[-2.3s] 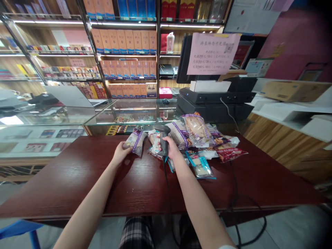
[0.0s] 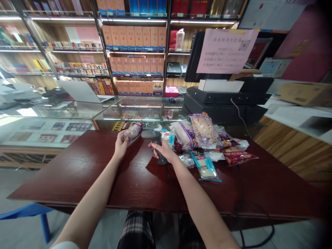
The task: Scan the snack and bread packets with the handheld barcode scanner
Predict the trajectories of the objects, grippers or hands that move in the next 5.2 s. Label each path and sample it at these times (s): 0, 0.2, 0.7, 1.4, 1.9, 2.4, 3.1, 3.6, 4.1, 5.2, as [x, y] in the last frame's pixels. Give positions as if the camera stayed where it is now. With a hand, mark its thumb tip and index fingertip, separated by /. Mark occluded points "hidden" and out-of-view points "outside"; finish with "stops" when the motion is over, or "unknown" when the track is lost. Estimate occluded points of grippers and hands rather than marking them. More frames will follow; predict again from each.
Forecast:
black handheld barcode scanner: [158, 144] [158, 144] [159, 142] [165, 141] [174, 138] [180, 137] [180, 137] [191, 134] [176, 137] [169, 141]
purple-striped clear bread packet: [133, 131] [134, 133] [127, 132] [103, 144] stops
teal-edged clear snack packet: [168, 137] [168, 137] [168, 137] [168, 137] [168, 137] [173, 142] [152, 140] [146, 134] [144, 134] [143, 132]
left hand: [129, 138]/[126, 131] [130, 138]/[128, 132] [123, 138]/[114, 131] [124, 142]/[116, 138] [142, 141]/[142, 136] [165, 145]/[161, 141] [153, 140]/[148, 138] [143, 136]/[143, 134] [141, 134]/[142, 132] [138, 135]/[140, 132]
right hand: [151, 143]/[154, 142] [152, 143]/[154, 141] [154, 142]/[156, 140] [161, 137]/[162, 138] [170, 134]/[171, 133] [176, 133]/[177, 133] [176, 133]/[178, 133] [188, 130]/[189, 130] [173, 133]/[174, 133] [165, 138]/[166, 137]

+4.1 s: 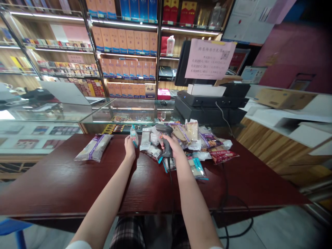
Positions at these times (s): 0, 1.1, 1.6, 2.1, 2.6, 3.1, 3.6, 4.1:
black handheld barcode scanner: [166, 139] [159, 143] [162, 141] [171, 136] [189, 134] [175, 137] [166, 140] [167, 143]
purple-striped white bread packet: [173, 135] [173, 135] [173, 135] [173, 135] [173, 135] [173, 135] [150, 137] [143, 134]
teal-edged clear snack packet: [134, 137] [133, 135] [110, 138] [111, 143] stops
white-wrapped cake packet: [146, 139] [146, 139] [146, 139] [146, 139] [146, 139] [142, 137] [135, 139] [135, 139]
left hand: [131, 137]/[133, 135] [129, 138]/[131, 135] [118, 142]/[119, 138] [124, 145]/[117, 141] [147, 146]/[146, 140] [146, 145]/[140, 141] [153, 146]/[147, 143] [145, 141]/[142, 138]
right hand: [163, 135]/[164, 135] [155, 140]/[156, 140] [158, 138]/[160, 137] [169, 132]/[167, 133] [186, 130]/[185, 130] [171, 133]/[170, 135] [162, 136]/[163, 138] [165, 136]/[164, 137]

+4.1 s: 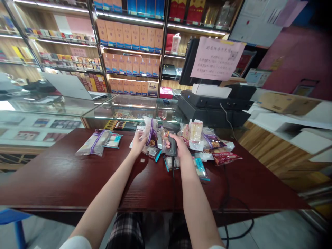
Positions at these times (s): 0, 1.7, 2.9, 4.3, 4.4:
purple-striped white bread packet: [149, 131] hidden [102, 140] stops
right hand: [169, 134]/[168, 135] [165, 137]/[161, 138] [170, 134]/[169, 136] [167, 136]/[166, 138] [167, 136]/[166, 138]

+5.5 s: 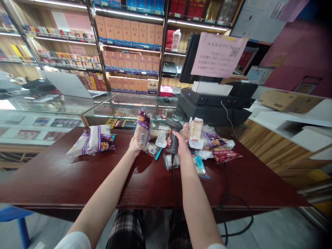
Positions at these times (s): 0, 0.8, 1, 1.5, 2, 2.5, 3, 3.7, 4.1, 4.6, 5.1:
black handheld barcode scanner: [174, 135] [159, 142] [159, 142] [163, 142] [167, 139] [167, 139] [169, 139] [168, 139] [167, 140] [160, 139] [161, 140]
purple-trimmed golden bread packet: hidden hidden hidden [130, 127] [100, 128] [98, 131] [110, 134] [119, 136] stops
white-wrapped cake packet: [138, 136] [138, 136] [138, 136] [138, 136] [138, 136] [138, 136] [138, 136] [138, 134] [135, 126] [141, 128] [134, 124]
right hand: [173, 131]/[168, 133] [155, 140]/[154, 142] [155, 141]/[154, 142] [160, 137]/[157, 138] [164, 135]/[162, 134] [165, 135]/[164, 134] [165, 134]/[164, 135] [166, 134]/[164, 135] [163, 135]/[162, 136] [156, 136]/[156, 138] [157, 136]/[157, 137]

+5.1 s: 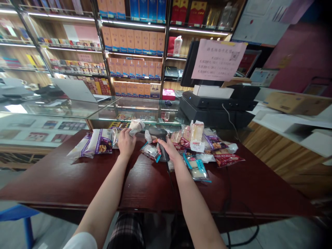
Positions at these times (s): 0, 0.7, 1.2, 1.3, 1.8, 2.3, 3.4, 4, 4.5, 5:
black handheld barcode scanner: [162, 142] [165, 143] [171, 139] [172, 139] [171, 140] [170, 140] [170, 141] [166, 142] [162, 144] [161, 144]
white-wrapped cake packet: [136, 127] [106, 133] [104, 137] stops
white-wrapped cake packet: [149, 137] [149, 137] [153, 137] [153, 137] [154, 137] [153, 137] [135, 131] [140, 128] [134, 128] [132, 128]
left hand: [132, 136]/[130, 130] [121, 136]/[115, 130] [147, 142]/[144, 132] [147, 143]/[145, 133] [150, 145]/[147, 142] [150, 144]/[147, 139] [133, 135]/[138, 130] [134, 132]/[141, 133] [131, 132]/[135, 134] [130, 132]/[135, 134]
right hand: [158, 139]/[157, 139] [161, 137]/[160, 139] [171, 133]/[171, 134] [170, 133]/[171, 135] [169, 134]/[170, 135] [168, 134]/[169, 135] [169, 134]/[166, 137] [164, 136]/[161, 138] [159, 140]/[157, 143] [158, 140]/[157, 143]

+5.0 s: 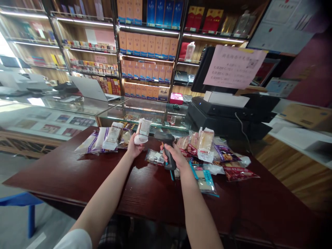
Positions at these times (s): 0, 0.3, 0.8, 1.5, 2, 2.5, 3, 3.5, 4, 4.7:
black handheld barcode scanner: [168, 149] [170, 148] [172, 148] [173, 147] [175, 146] [178, 146] [180, 145] [169, 150] stops
white-wrapped cake packet: [143, 131] [139, 124] [128, 133] [126, 133] [131, 138] [142, 141] stops
teal-edged clear snack packet: [155, 158] [155, 158] [155, 158] [155, 158] [155, 158] [157, 158] [153, 138] [141, 131] [143, 132] [129, 133]
left hand: [137, 133]/[141, 136] [137, 132]/[133, 128] [138, 141]/[135, 128] [134, 140]/[131, 129] [143, 142]/[145, 136] [155, 157]/[153, 150] [150, 142]/[145, 137] [139, 136]/[132, 134] [139, 137]/[134, 134] [135, 139]/[127, 130]
right hand: [165, 144]/[163, 147] [167, 143]/[164, 146] [169, 141]/[165, 144] [171, 141]/[169, 143] unknown

